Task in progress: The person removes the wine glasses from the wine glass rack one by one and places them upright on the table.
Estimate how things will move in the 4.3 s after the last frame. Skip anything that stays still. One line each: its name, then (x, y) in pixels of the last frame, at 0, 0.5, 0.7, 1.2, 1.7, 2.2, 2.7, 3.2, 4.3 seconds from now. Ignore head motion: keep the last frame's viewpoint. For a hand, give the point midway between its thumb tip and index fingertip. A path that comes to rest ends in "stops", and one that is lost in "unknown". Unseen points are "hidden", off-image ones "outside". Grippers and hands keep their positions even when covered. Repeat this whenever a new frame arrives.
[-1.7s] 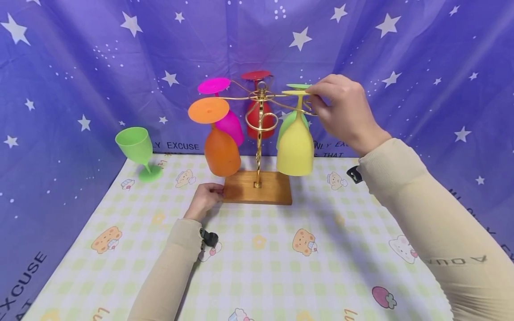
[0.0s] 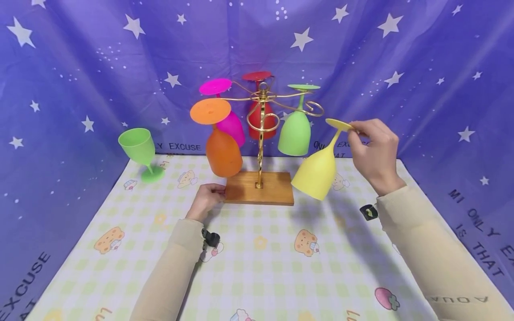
yellow plastic wine glass: (320, 165) (302, 179) (299, 182) (295, 187) (293, 189) (286, 188) (281, 189) (279, 188) (253, 185)
left hand: (231, 194) (233, 191) (235, 189) (262, 200) (275, 202) (269, 193) (270, 193) (271, 193) (258, 191)
right hand: (359, 126) (340, 146) (338, 150) (335, 158) (342, 167) (333, 177) (328, 183) (321, 188) (310, 183)

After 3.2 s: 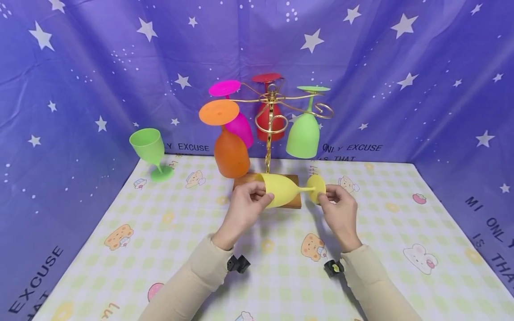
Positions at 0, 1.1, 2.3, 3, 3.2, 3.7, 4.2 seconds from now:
yellow plastic wine glass: (286, 190) (260, 187) (208, 184) (190, 158) (188, 155) (182, 147) (185, 150)
left hand: (278, 196) (265, 193) (210, 186) (190, 156) (188, 150) stops
right hand: (329, 192) (319, 186) (304, 194) stops

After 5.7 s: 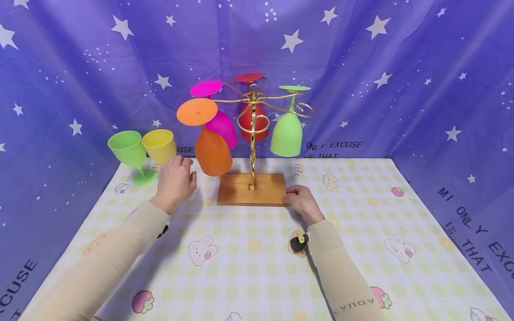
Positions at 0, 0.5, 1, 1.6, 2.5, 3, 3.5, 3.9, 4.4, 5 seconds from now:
left hand: (198, 169) (218, 187) (223, 192) (226, 191) (225, 196) stops
right hand: (292, 196) (291, 196) (292, 195) (291, 196) (291, 195) (307, 177) (327, 113) (320, 86) (309, 92) (310, 94)

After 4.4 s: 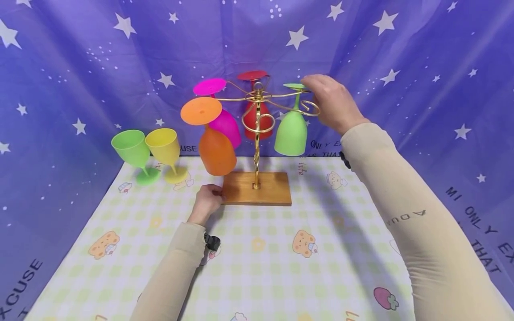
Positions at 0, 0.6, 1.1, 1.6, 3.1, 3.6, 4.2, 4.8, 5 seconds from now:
green plastic wine glass: (292, 127) (294, 130) (299, 132) (304, 131) (289, 123) (302, 122) (313, 141) (310, 164) (306, 173)
right hand: (315, 90) (316, 92) (323, 90) (326, 87) (309, 76) (328, 73) (349, 99) (353, 130) (348, 142)

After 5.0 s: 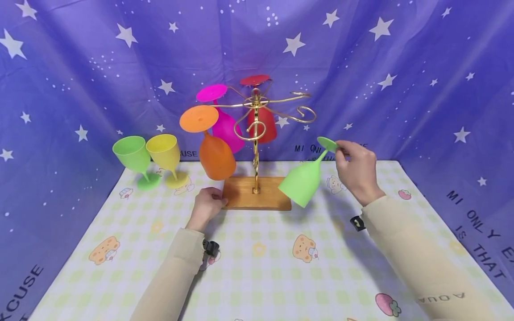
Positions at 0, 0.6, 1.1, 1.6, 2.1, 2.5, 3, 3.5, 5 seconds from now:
green plastic wine glass: (305, 177) (293, 190) (284, 197) (271, 198) (259, 202) (249, 203) (225, 197) (193, 190) (145, 177)
left hand: (230, 200) (249, 205) (266, 213) (257, 207) (247, 207) (240, 207) (216, 202) (189, 193) (146, 173)
right hand: (346, 146) (334, 162) (326, 170) (316, 180) (304, 192) (294, 202) (298, 193) (301, 192) (295, 197)

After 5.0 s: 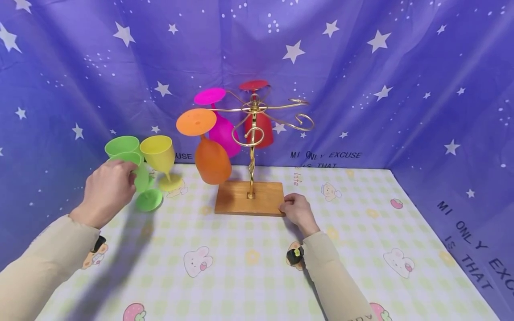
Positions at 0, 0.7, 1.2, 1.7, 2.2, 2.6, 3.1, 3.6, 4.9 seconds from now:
green plastic wine glass: (138, 178) (138, 181) (139, 181) (139, 182) (118, 171) stops
left hand: (139, 174) (138, 174) (137, 176) (143, 170) (168, 158) (176, 143) (194, 129) (193, 126) (202, 110)

